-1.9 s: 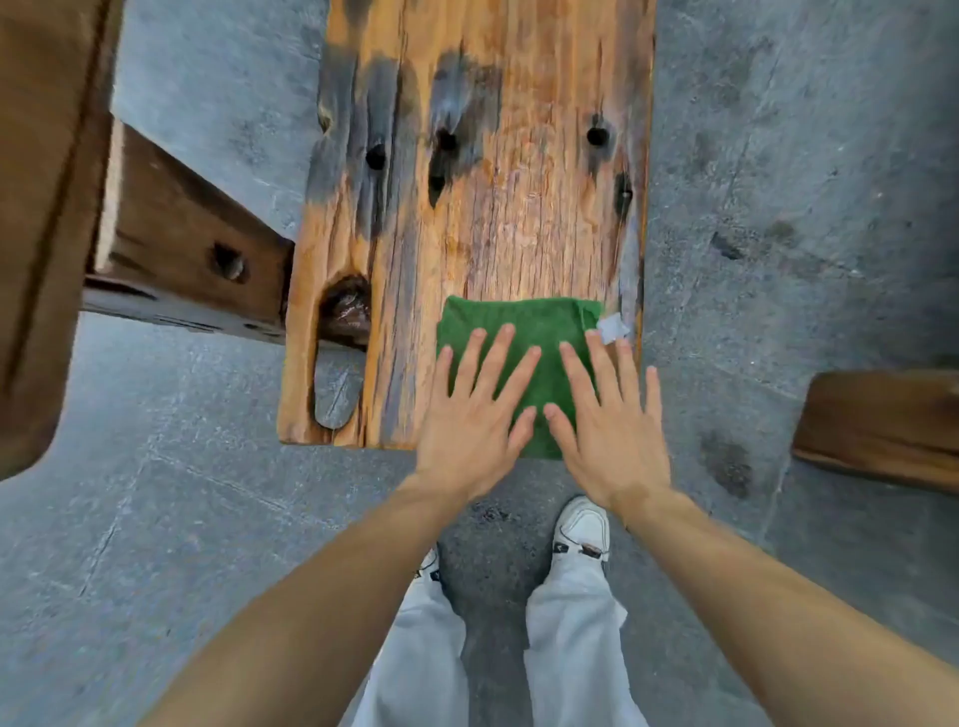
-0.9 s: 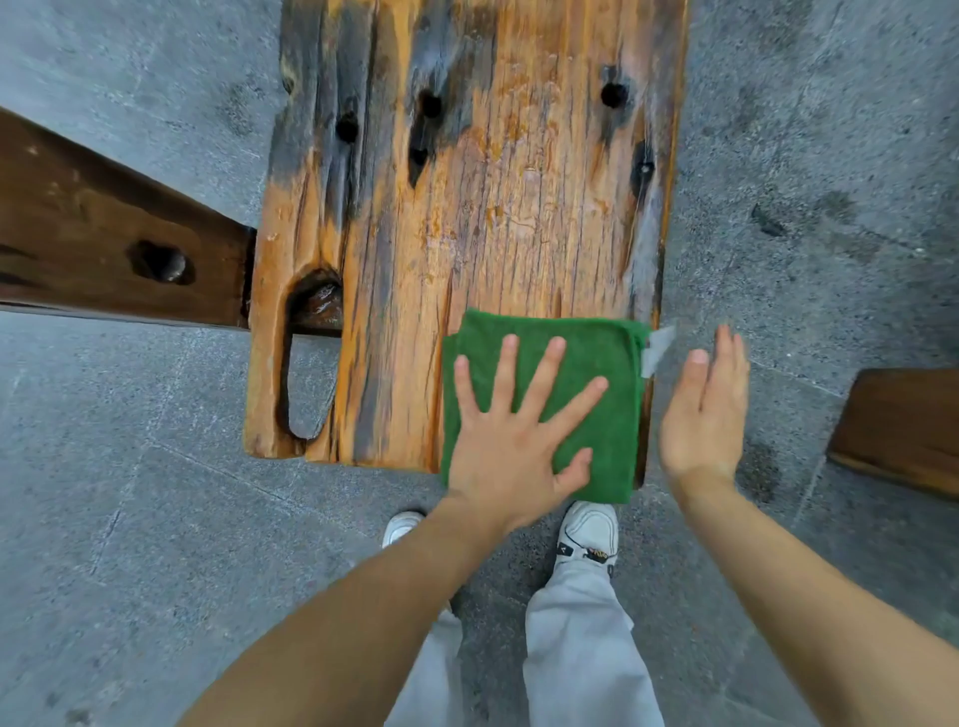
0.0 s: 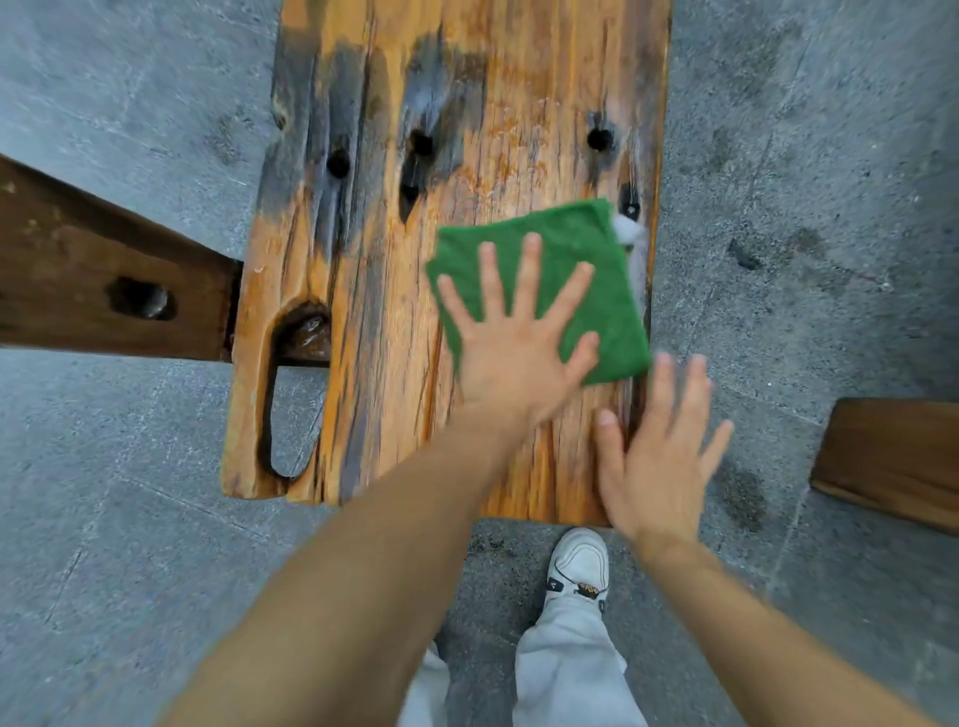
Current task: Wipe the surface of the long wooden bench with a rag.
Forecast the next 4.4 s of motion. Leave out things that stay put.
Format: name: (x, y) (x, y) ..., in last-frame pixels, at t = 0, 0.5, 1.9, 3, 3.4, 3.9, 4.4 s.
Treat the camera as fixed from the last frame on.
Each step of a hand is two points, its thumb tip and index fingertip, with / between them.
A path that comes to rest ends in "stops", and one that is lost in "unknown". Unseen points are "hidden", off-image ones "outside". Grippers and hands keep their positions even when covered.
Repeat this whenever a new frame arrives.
green rag: (539, 295) (379, 303) (375, 281) (370, 150) (576, 232) (600, 236) (553, 81)
left hand: (596, 348)/(589, 278) (396, 339)/(369, 278) (400, 323)/(405, 255) (447, 159)/(427, 104) (576, 293)/(626, 272) (658, 288)/(677, 230) (588, 117)/(576, 52)
right hand: (619, 412)/(676, 361) (530, 400)/(550, 331) (522, 340)/(544, 276) (514, 335)/(525, 275) (489, 390)/(466, 345) (493, 374)/(492, 324) (504, 361)/(494, 314)

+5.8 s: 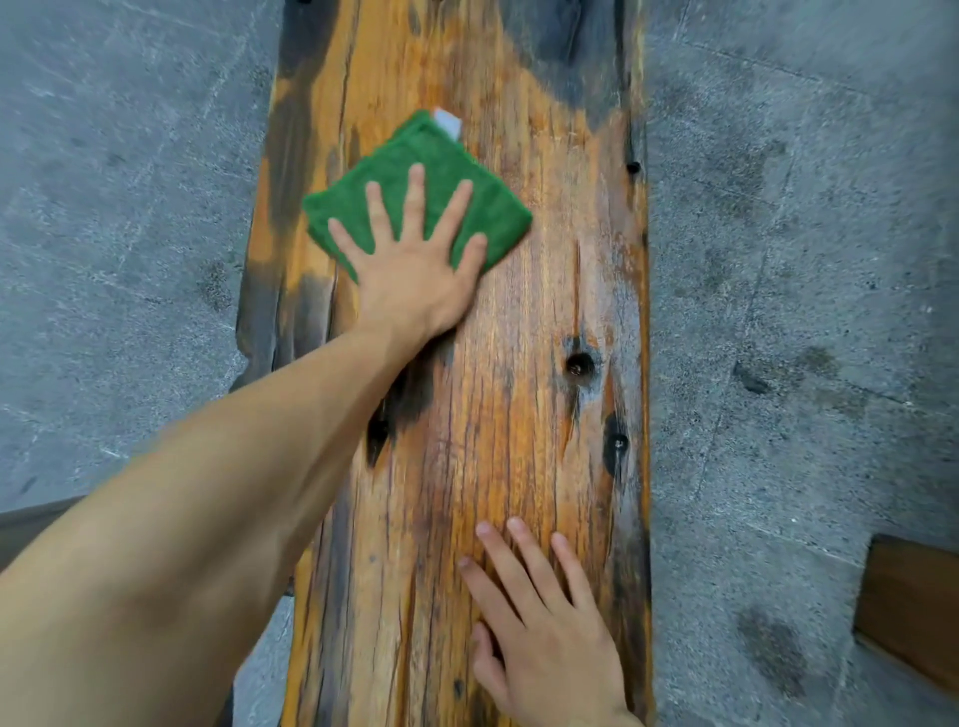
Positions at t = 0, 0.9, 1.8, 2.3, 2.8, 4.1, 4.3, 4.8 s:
green rag: (417, 214) (349, 176) (610, 174) (496, 84) (493, 159) (386, 251) (318, 150) (343, 187)
left hand: (497, 238)/(482, 185) (408, 188)/(382, 137) (629, 247)/(661, 215) (531, 117)/(535, 76) (543, 198)/(554, 164) (446, 289)/(455, 224) (380, 152)/(361, 102) (425, 214)/(410, 155)
right hand: (483, 633)/(470, 557) (524, 390)/(535, 333) (522, 402)/(532, 337) (527, 393)/(536, 325) (526, 392)/(535, 324) (525, 374)/(540, 323) (519, 368)/(530, 317) (520, 367)/(530, 310)

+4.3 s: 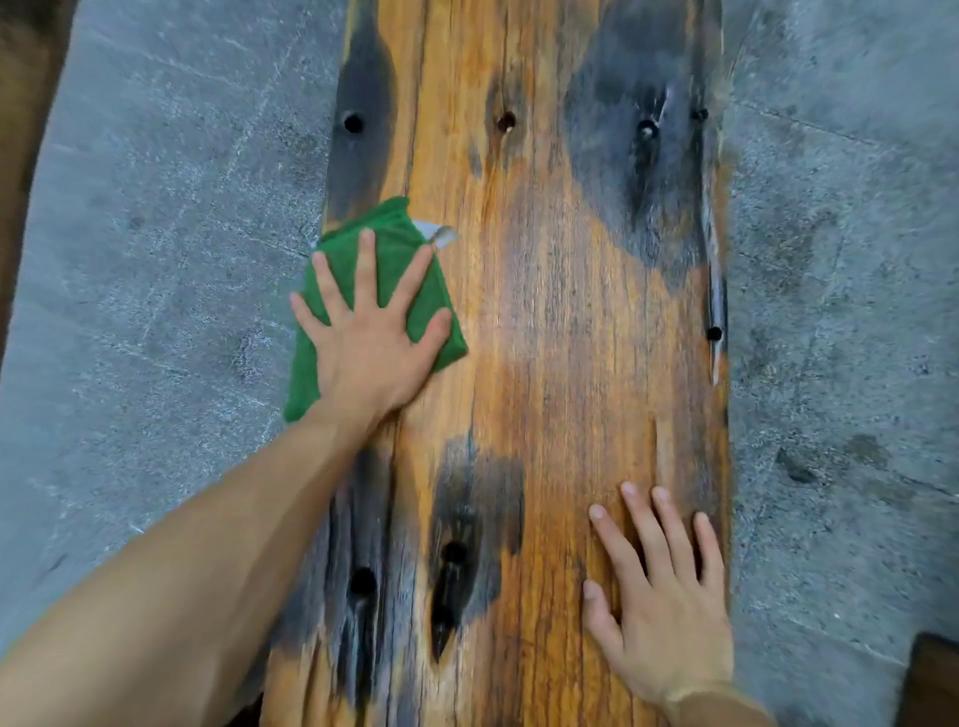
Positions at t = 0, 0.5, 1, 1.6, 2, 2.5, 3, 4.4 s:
green rag: (375, 310) (403, 356) (370, 311) (498, 232) (544, 124) (599, 162) (632, 139) (655, 183)
left hand: (441, 314)/(419, 252) (490, 383)/(472, 313) (431, 298)/(380, 246) (535, 268)/(546, 210) (641, 119)/(615, 74) (661, 177)/(645, 118) (691, 154)/(671, 99) (715, 214)/(735, 160)
right hand: (594, 567)/(602, 498) (594, 563)/(603, 492) (599, 343)/(623, 285) (601, 349)/(631, 298) (596, 352)/(625, 295) (597, 352)/(627, 293) (594, 354)/(623, 293) (651, 308)/(691, 250)

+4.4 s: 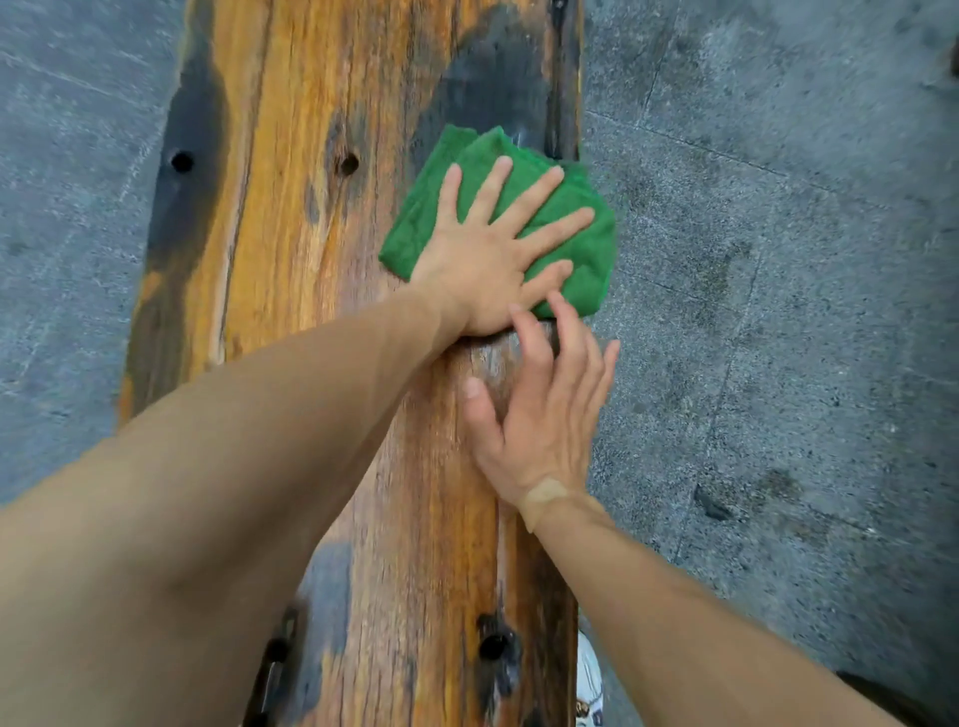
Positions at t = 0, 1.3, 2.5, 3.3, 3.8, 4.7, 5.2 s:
green rag: (502, 228) (236, 198) (500, 75) outside (517, 101) (253, 106) (259, 111)
left hand: (563, 262)/(585, 204) (271, 175)/(228, 137) (536, 129)/(563, 87) outside (547, 153)/(588, 109) (311, 127)/(271, 82) (323, 138)/(277, 93)
right hand: (475, 374)/(520, 309) (426, 273)/(456, 209) (429, 288)/(459, 225) (424, 287)/(452, 216) (427, 292)/(455, 225) (427, 279)/(458, 213) (467, 136)/(491, 89)

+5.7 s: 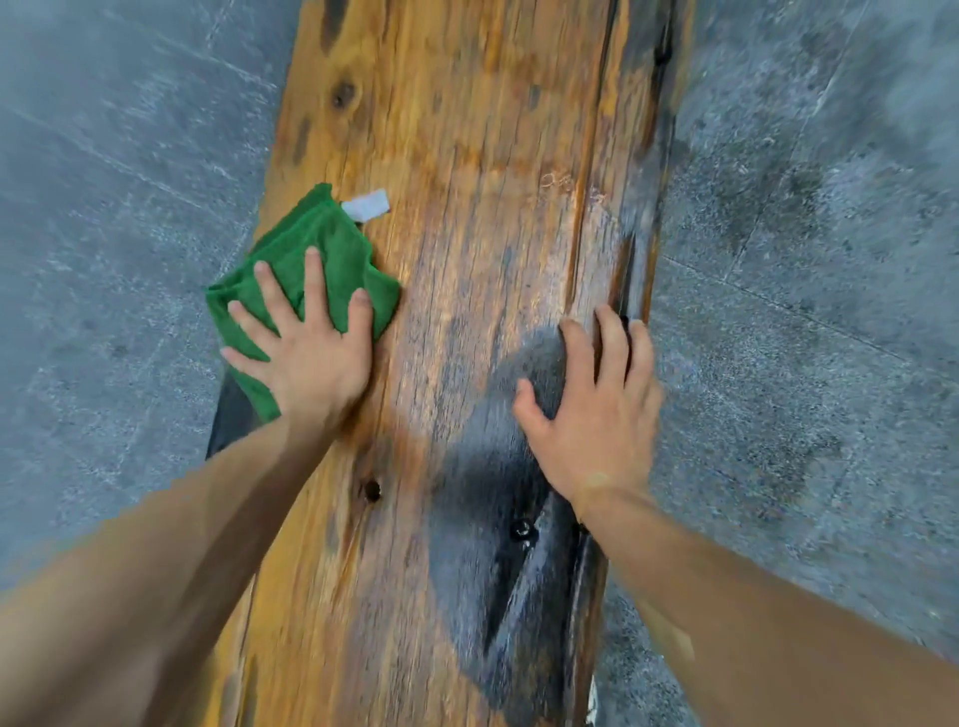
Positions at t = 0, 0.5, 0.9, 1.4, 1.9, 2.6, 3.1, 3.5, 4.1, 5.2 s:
green rag: (303, 300) (569, 198) (313, 204) (570, 202) (384, 117) (331, 218) (330, 215) (333, 210) (473, 122) (596, 77)
left hand: (363, 285)/(316, 243) (588, 270)/(627, 212) (365, 223)/(340, 171) (576, 278)/(617, 225) (457, 123)/(430, 68) (383, 242)/(360, 189) (379, 246)/(356, 192) (379, 250)/(357, 196) (531, 162)/(518, 93) (639, 102)/(622, 39)
right hand: (533, 381)/(576, 330) (536, 383)/(578, 332) (537, 383)/(580, 331) (536, 381)/(579, 329) (537, 383)/(579, 324) (536, 384)/(580, 327) (534, 379)/(577, 329) (668, 183)/(675, 224) (658, 161)/(625, 221) (620, 175)/(653, 94)

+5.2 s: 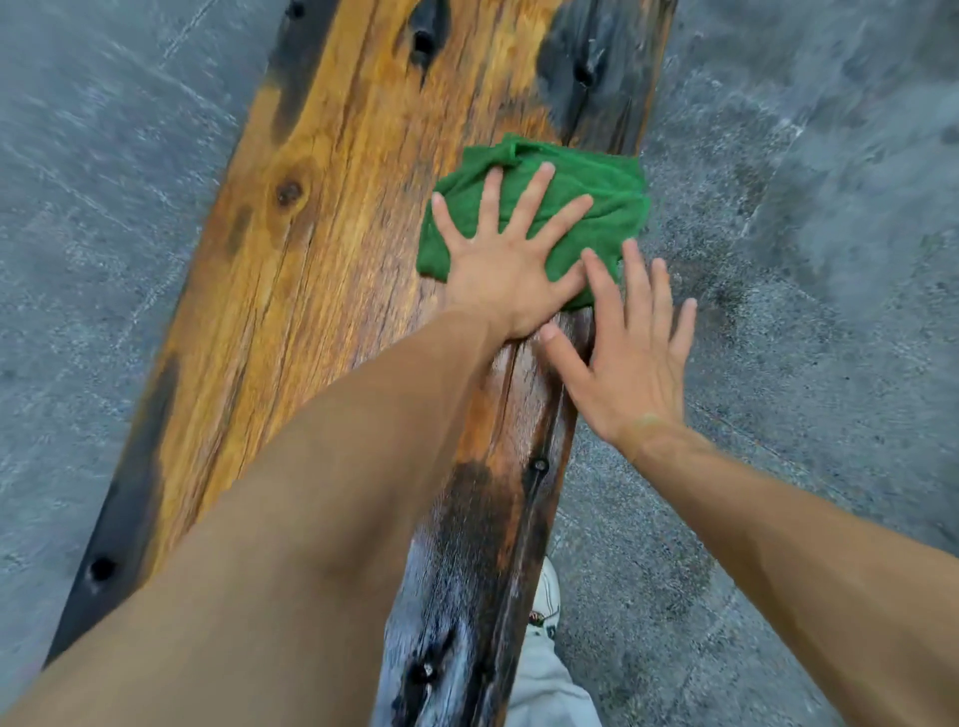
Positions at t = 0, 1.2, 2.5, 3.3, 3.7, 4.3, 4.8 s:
green rag: (535, 222) (398, 119) (459, 115) outside (464, 3) (555, 23) outside
left hand: (571, 255)/(562, 191) (407, 162)/(415, 109) (502, 163)/(514, 119) outside (485, 43)/(513, 11) (566, 69)/(603, 47) outside
right hand: (545, 330)/(582, 257) (477, 318)/(496, 250) (479, 323)/(497, 254) (513, 170)/(528, 118) (517, 172)/(529, 116) (517, 168)/(529, 122) (520, 169)/(529, 114)

